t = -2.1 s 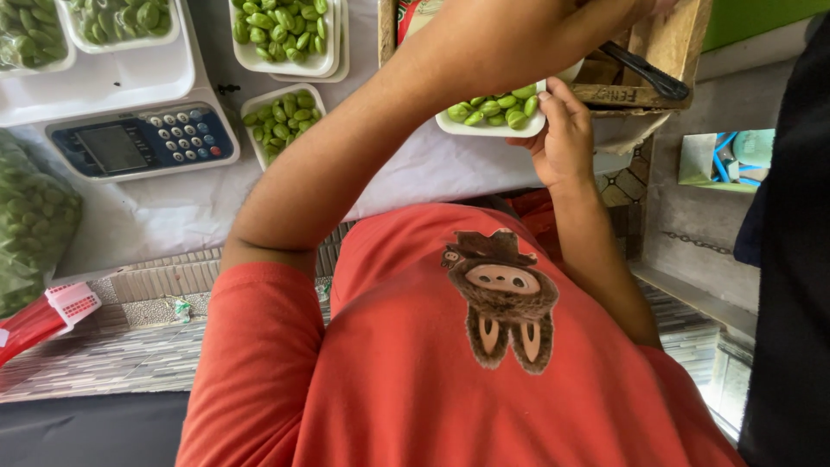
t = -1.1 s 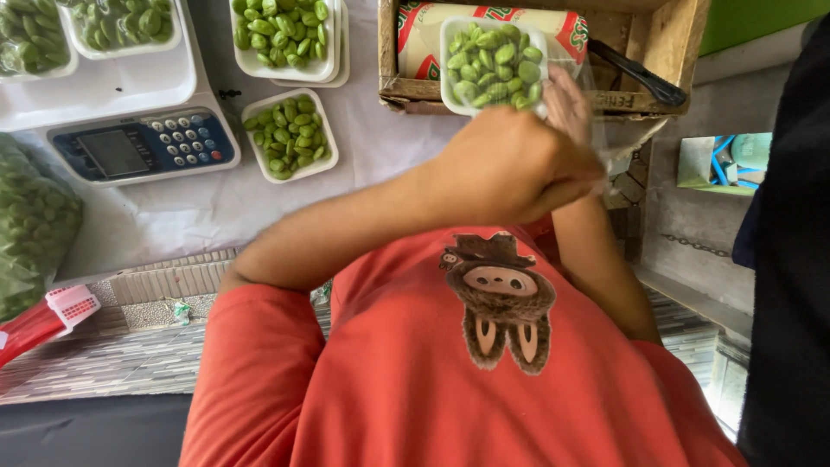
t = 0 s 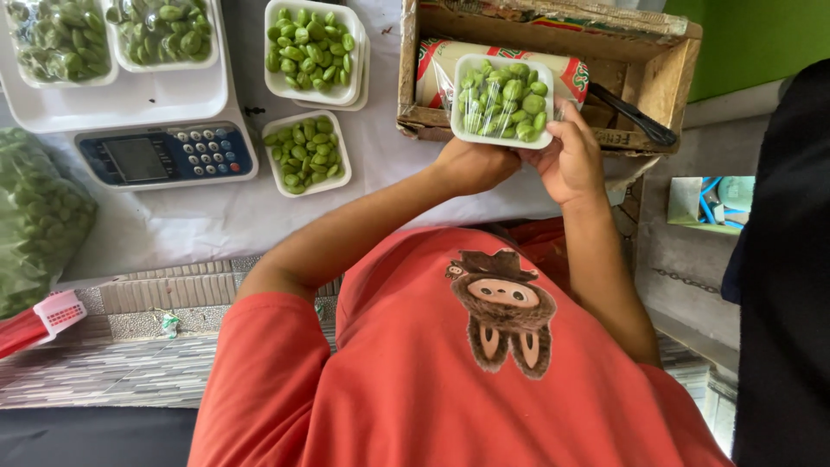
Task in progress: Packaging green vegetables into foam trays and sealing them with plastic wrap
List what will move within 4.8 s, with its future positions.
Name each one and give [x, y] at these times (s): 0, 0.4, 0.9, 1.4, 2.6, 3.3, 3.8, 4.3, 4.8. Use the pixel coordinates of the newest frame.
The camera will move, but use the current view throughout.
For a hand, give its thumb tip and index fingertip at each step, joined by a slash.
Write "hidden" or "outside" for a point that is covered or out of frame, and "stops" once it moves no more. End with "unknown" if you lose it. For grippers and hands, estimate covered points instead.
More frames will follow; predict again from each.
white foam tray of green beans: [502, 101] [501, 106] [502, 107] [499, 105] [498, 107] [499, 106] [500, 109] [504, 121] [506, 126]
left hand: [515, 160]/[507, 168] [507, 158]/[523, 153] [446, 204]/[473, 185] [467, 173]/[489, 188] [461, 164]/[460, 159] [450, 173]/[457, 180] [463, 132]/[484, 152] [469, 120]/[480, 130] [437, 77]/[485, 104]
right hand: [548, 124]/[545, 98] [545, 127]/[548, 100] [544, 131]/[545, 100] [543, 128]/[544, 96] [544, 129]/[545, 98] [545, 131]/[546, 98] [546, 130]/[546, 98] [553, 142]/[551, 108] [552, 152]/[550, 117]

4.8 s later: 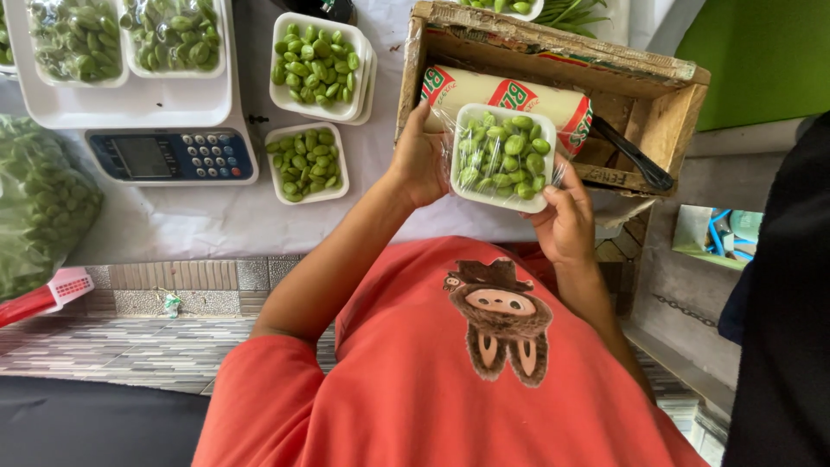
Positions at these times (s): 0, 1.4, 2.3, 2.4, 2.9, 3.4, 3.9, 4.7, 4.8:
white foam tray of green beans: [503, 157] [493, 180] [491, 187] [492, 187] [491, 189] [488, 211] [484, 217] stops
black utility knife: [632, 152] [632, 152] [632, 152] [632, 152] [632, 152] [632, 152] [632, 152] [646, 129] [669, 134]
left hand: [437, 104]/[485, 132] [457, 132]/[475, 141] [448, 146]/[467, 148] [450, 146]/[468, 147] [465, 155]/[473, 143] [502, 199]/[486, 174] [498, 215]/[486, 194] [485, 214]/[480, 198] [485, 214]/[480, 198]
right hand: [547, 188]/[549, 151] [530, 150]/[512, 151] [531, 155]/[518, 159] [545, 155]/[527, 163] [537, 176]/[532, 161] [530, 197]/[528, 182] [522, 206]/[520, 190] [647, 165]/[659, 148] [654, 164]/[667, 143]

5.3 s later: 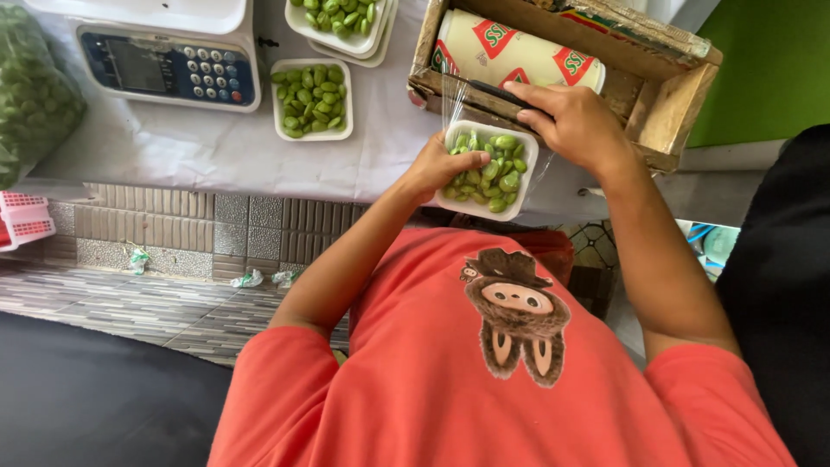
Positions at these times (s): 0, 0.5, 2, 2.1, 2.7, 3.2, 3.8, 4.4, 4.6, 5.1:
white foam tray of green beans: [486, 170] [484, 170] [516, 205] [515, 204] [517, 190] [505, 194] [497, 194] [489, 199] [485, 200] [472, 188]
black utility knife: [508, 96] [536, 107] [643, 101] [638, 106] stops
left hand: [490, 158]/[488, 142] [494, 159]/[483, 145] [516, 190]/[509, 176] [513, 189]/[507, 176] [526, 179]/[514, 161] [510, 199]/[503, 154] [495, 200]/[498, 154] [488, 196]/[490, 157] [484, 197]/[487, 156] [460, 182]/[471, 154]
right hand: [520, 115]/[509, 85] [559, 125]/[544, 101] [643, 111]/[648, 85] [647, 101]/[655, 81] [602, 162]/[568, 162] [578, 110]/[575, 140] [530, 122]/[534, 134] [493, 167]/[485, 179] [497, 176]/[485, 188] [541, 164]/[478, 158]

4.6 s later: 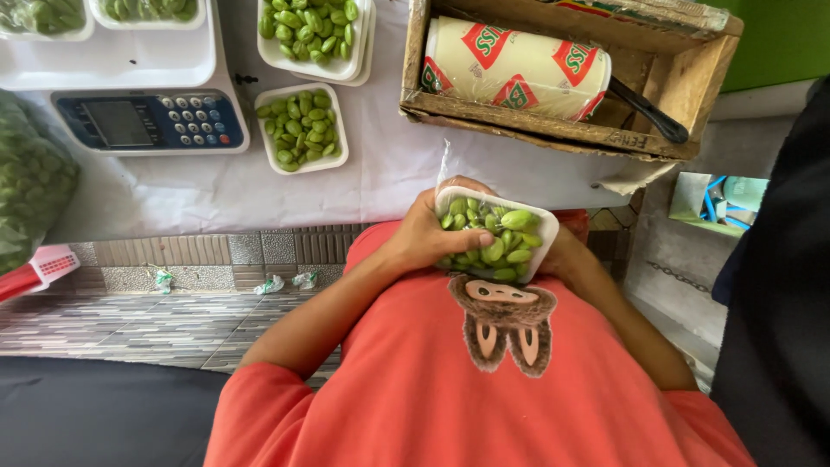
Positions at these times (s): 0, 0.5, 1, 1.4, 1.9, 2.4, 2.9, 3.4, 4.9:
white foam tray of green beans: [494, 236] [479, 238] [474, 246] [473, 248] [475, 252] [480, 240] [499, 171] [494, 220] [495, 246]
left hand: [492, 243]/[491, 197] [467, 238]/[474, 199] [441, 136]/[443, 175] [435, 143]/[428, 168] [464, 238]/[457, 247] [474, 227]/[468, 232] [437, 172]/[460, 170] [453, 166]/[462, 152] [502, 175]/[498, 163]
right hand: [503, 202]/[492, 215] [549, 210]/[481, 200] [540, 215]/[473, 212] [544, 227]/[481, 214] [547, 228]/[481, 210] [552, 213]/[493, 201] [562, 187]/[543, 163] [559, 178]/[491, 175] [574, 237]/[494, 223]

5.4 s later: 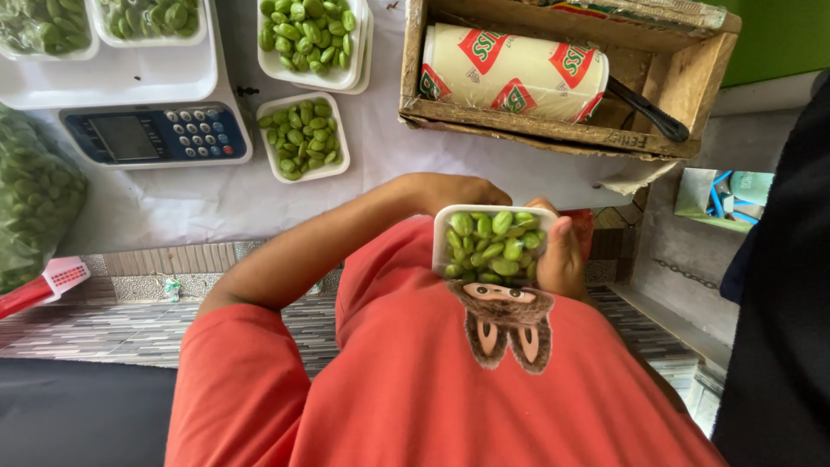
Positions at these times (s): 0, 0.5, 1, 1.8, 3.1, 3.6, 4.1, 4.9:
white foam tray of green beans: [493, 244] [498, 233] [508, 174] [489, 279] [488, 241] [485, 237] [482, 281] [489, 288]
left hand: [491, 231]/[500, 230] [499, 224]/[510, 215] [443, 162]/[481, 165] [477, 252]/[493, 247] [440, 245]/[464, 231] [479, 221]/[474, 215] [463, 264]/[471, 260] [495, 262]/[496, 258]
right hand: [573, 227]/[518, 227] [561, 206]/[526, 201] [578, 181]/[556, 160] [584, 316]/[492, 255] [581, 221]/[502, 222] [576, 215]/[499, 221] [560, 286]/[502, 263] [555, 308]/[541, 295]

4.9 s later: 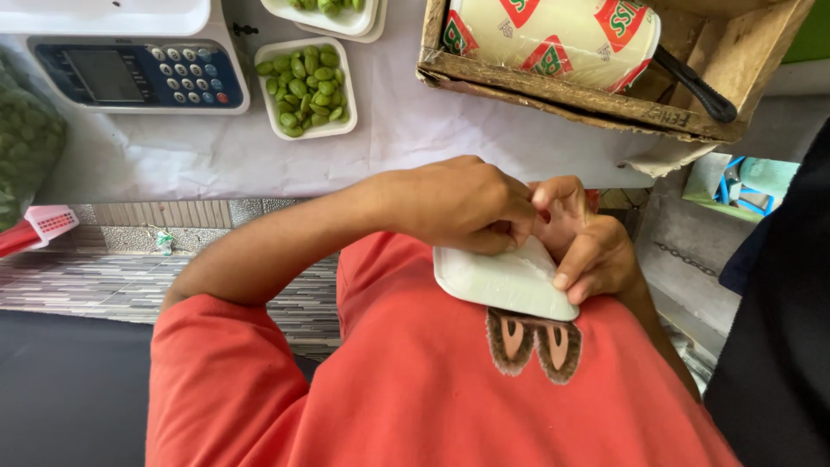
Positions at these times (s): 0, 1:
left hand: [512, 247]/[513, 242] [504, 222]/[514, 219]

